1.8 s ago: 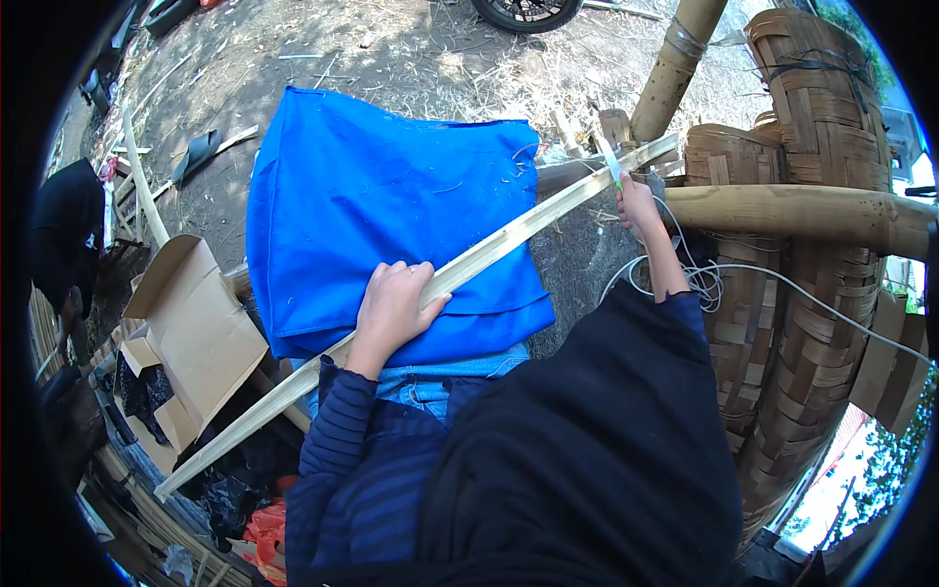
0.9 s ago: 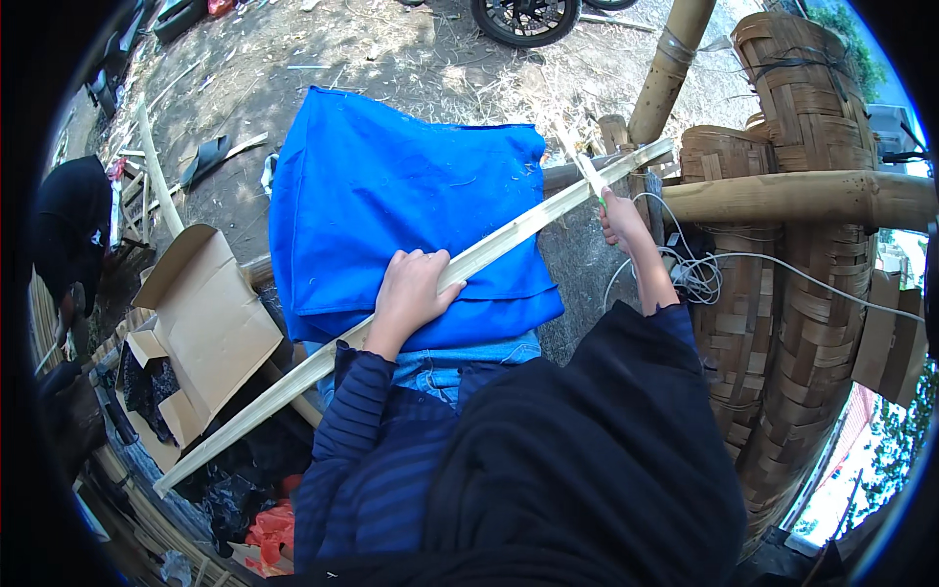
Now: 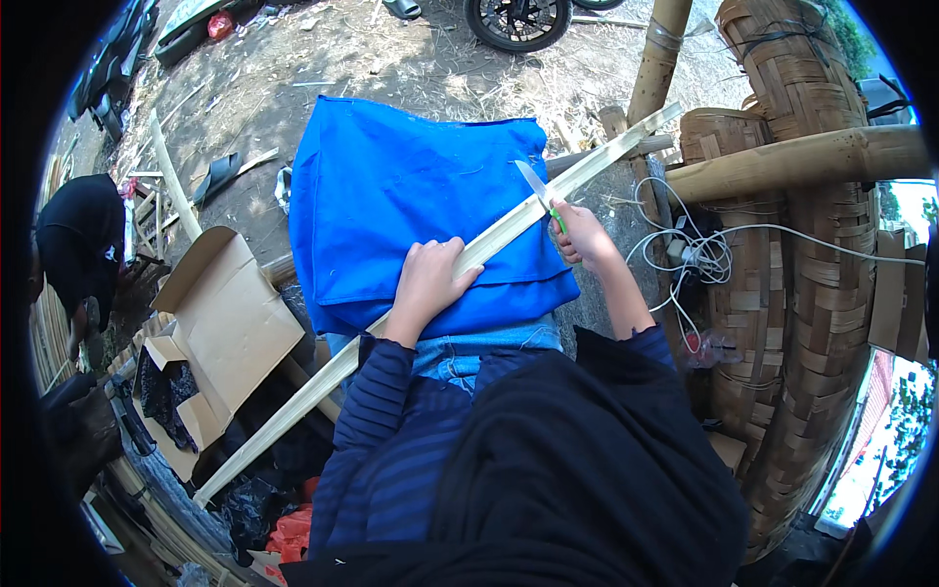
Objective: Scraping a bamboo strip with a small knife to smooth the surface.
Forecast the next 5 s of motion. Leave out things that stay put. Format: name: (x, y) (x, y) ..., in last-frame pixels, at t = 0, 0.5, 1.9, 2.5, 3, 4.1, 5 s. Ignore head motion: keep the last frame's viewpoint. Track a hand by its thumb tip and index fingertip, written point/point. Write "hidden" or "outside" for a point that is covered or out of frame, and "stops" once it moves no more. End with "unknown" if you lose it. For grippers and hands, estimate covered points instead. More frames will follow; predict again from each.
long pale bamboo strip: (478, 252) (487, 269) (462, 272) stops
steel knife blade: (533, 182) (579, 170) (378, 141) (349, 166) (393, 161) (353, 202) (346, 201)
green plastic knife handle: (559, 222) (595, 192) (542, 238) (616, 220) (609, 235) (599, 213) (581, 199)
left hand: (480, 269)/(457, 259) (484, 274)/(460, 265) (384, 150)/(382, 158) (358, 171)/(363, 174) (405, 175)/(409, 170) (378, 212)/(369, 201) (367, 204)/(366, 209)
right hand: (557, 197)/(563, 227) (589, 182)/(588, 202) (541, 223)/(527, 245) (616, 219)/(617, 204) (606, 235)/(611, 233) (591, 207)/(592, 208) (571, 198)/(580, 194)

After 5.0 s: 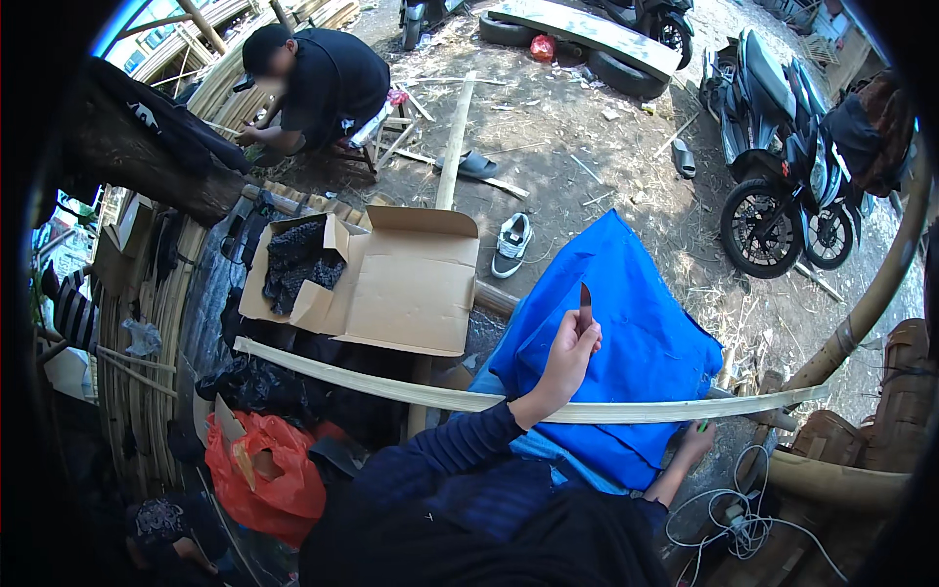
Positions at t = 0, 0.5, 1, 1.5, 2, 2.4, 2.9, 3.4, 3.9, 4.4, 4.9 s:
steel knife blade: (585, 308) (585, 305) (601, 322) (645, 367) (654, 394) (658, 376) (651, 329) (646, 324) (620, 349) (585, 384) (567, 342)
green plastic knife handle: (703, 426) (701, 423) (713, 451) (705, 425) (696, 449) (688, 440) (713, 441) (750, 458) (680, 431) (648, 464) (638, 412)
thin bamboo sliver: hidden hidden hidden (699, 396) (651, 442) (657, 406) (661, 371) (669, 368) (658, 404) (635, 424) (618, 370)
left hand: (597, 323)/(592, 325) (594, 326)/(594, 320) (609, 337)/(615, 329) (662, 386)/(651, 381) (660, 417)/(641, 411) (657, 414)/(639, 401) (663, 358)/(645, 352) (670, 354)/(644, 349) (656, 395)/(615, 381) (626, 422)/(576, 415) (614, 378)/(574, 372)
right hand: (697, 420)/(705, 422) (696, 418)/(703, 418) (728, 428)/(727, 428) (700, 405)/(715, 396) (665, 447)/(682, 434) (670, 433)/(680, 428) (709, 431)/(718, 432) (742, 441)/(741, 440) (664, 419)/(658, 408) (621, 443)/(624, 437) (619, 392)/(614, 390)

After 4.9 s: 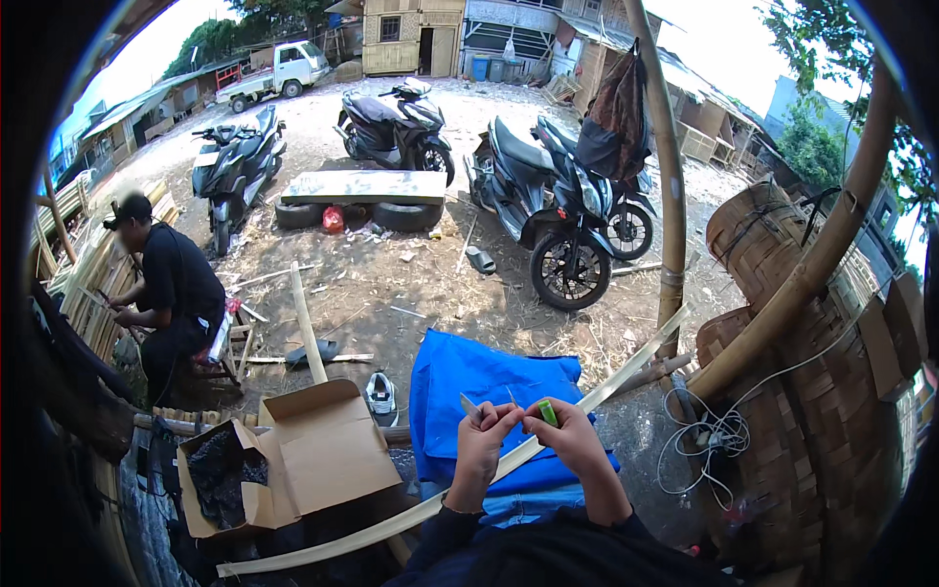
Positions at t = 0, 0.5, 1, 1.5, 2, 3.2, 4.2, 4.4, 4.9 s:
steel knife blade: (469, 408) (471, 370) (494, 283) (500, 309) (501, 335) (502, 373) (489, 386) (483, 393) (469, 420)
green plastic knife handle: (549, 415) (546, 384) (558, 327) (566, 340) (570, 363) (552, 383) (546, 400) (544, 405) (583, 415)
thin bamboo sliver: (515, 402) (511, 368) (553, 298) (556, 324) (552, 337) (531, 372) (518, 383) (512, 388) (520, 418)
left hand: (517, 408)/(489, 423) (509, 367)/(485, 381) (535, 291)/(513, 299) (539, 322)/(512, 331) (549, 341)/(519, 355) (531, 382)/(514, 384) (521, 394)/(517, 388) (520, 400)/(515, 393) (515, 419)/(512, 407)
right hand: (526, 413)/(522, 416) (539, 370)/(527, 386) (559, 319)/(542, 333) (573, 328)/(555, 356) (570, 353)/(558, 377) (541, 381)/(544, 382) (528, 404)/(528, 406) (526, 410)/(527, 412) (566, 419)/(560, 422)

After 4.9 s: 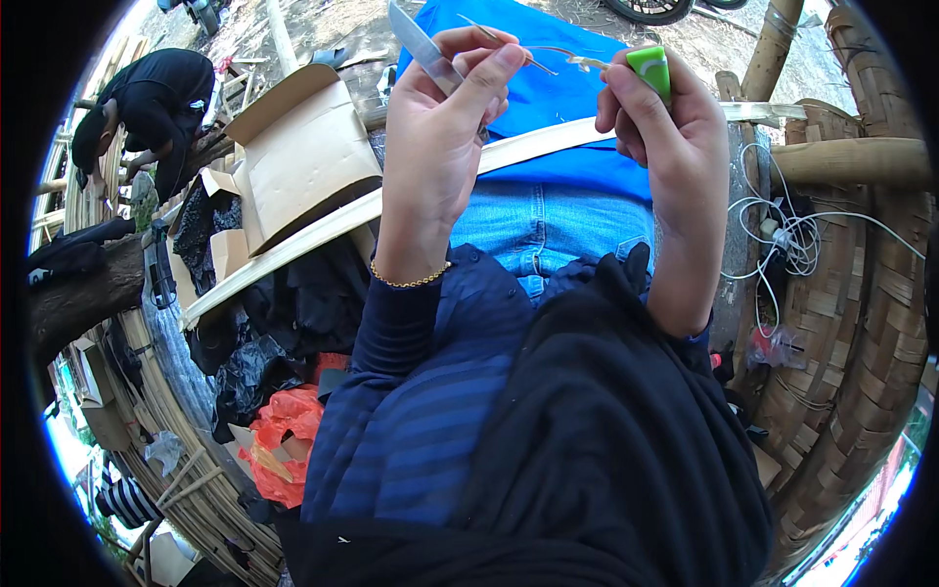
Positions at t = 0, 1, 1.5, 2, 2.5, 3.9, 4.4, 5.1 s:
steel knife blade: (427, 53) (469, 83) (499, 96) (540, 105) (524, 94) (506, 50) (514, 53) (506, 51)
green plastic knife handle: (651, 76) (616, 133) (625, 135) (628, 140) (614, 134) (582, 136) (594, 126) (575, 130)
thin bamboo sliver: (528, 54) (561, 69) (578, 76) (597, 100) (587, 94) hidden hidden hidden
left hand: (516, 51)/(516, 37) (562, 83)/(557, 64) (588, 94)/(578, 76) (603, 123)/(600, 110) (597, 109)/(587, 106) (533, 27)/(596, 59) (544, 27)/(611, 84) (447, 53)/(566, 38)
right hand: (618, 73)/(607, 80) (573, 142)/(574, 155) (586, 146)/(585, 154) (597, 156)/(576, 142) (585, 144)/(575, 146) (598, 113)/(582, 175) (603, 113)/(595, 163) (582, 122)/(584, 166)

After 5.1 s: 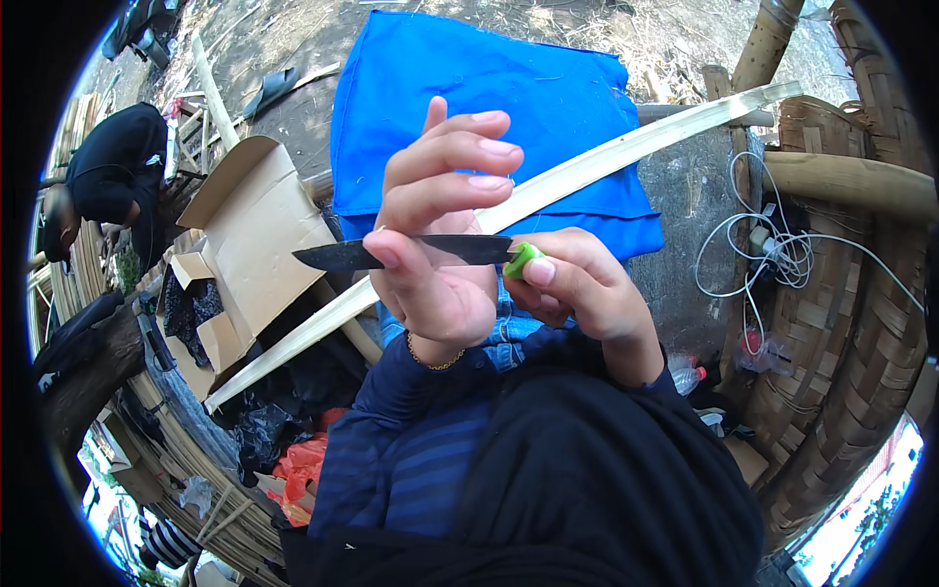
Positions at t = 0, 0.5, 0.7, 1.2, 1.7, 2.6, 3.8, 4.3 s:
steel knife blade: (406, 251) (263, 233) (365, 171) (385, 152) (390, 154) (368, 172) (320, 188) (352, 178)
green plastic knife handle: (522, 263) (549, 217) (540, 196) (514, 195) (503, 209) (498, 239) (501, 257) (512, 253)
left hand: (337, 270)/(492, 190) (202, 227)/(258, 197) (352, 168)/(380, 159) (357, 109)/(388, 150) (367, 103)/(408, 162) (348, 110)/(384, 189) (324, 135)/(371, 219) (370, 132)/(409, 214)
right hand: (529, 260)/(535, 303) (555, 213)/(547, 260) (541, 208)/(529, 210) (509, 216)/(520, 202) (493, 231)/(514, 214) (489, 265)/(508, 234) (491, 285)/(520, 258) (500, 280)/(524, 248)

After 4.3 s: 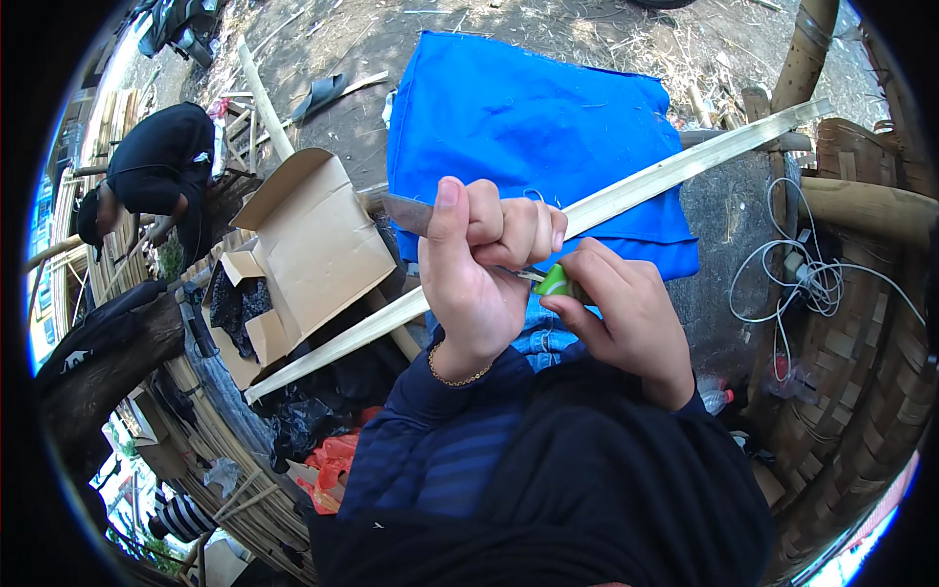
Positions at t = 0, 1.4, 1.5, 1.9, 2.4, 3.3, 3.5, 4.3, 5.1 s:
steel knife blade: (418, 217) (442, 209) (447, 208) (446, 214) (551, 183) (526, 302) (536, 328) (571, 406) (546, 265)
green plastic knife handle: (556, 283) (540, 281) (544, 281) (554, 272) (613, 278) (646, 326) (651, 337) (655, 314) (607, 297)
left hand: (435, 178)/(468, 251) (452, 183)/(481, 245) (458, 184)/(486, 248) (455, 188)/(489, 248) (561, 197)/(600, 193) (555, 314)/(630, 277) (583, 341)/(650, 306) (642, 383)/(680, 333) (593, 260)/(612, 253)
right hand: (544, 307)/(567, 280) (529, 302)/(548, 269) (530, 305)/(546, 270) (535, 292)/(552, 261) (640, 229)/(603, 312) (703, 298)/(610, 341) (709, 305)/(618, 344) (716, 311)/(649, 326) (637, 263)/(598, 329)

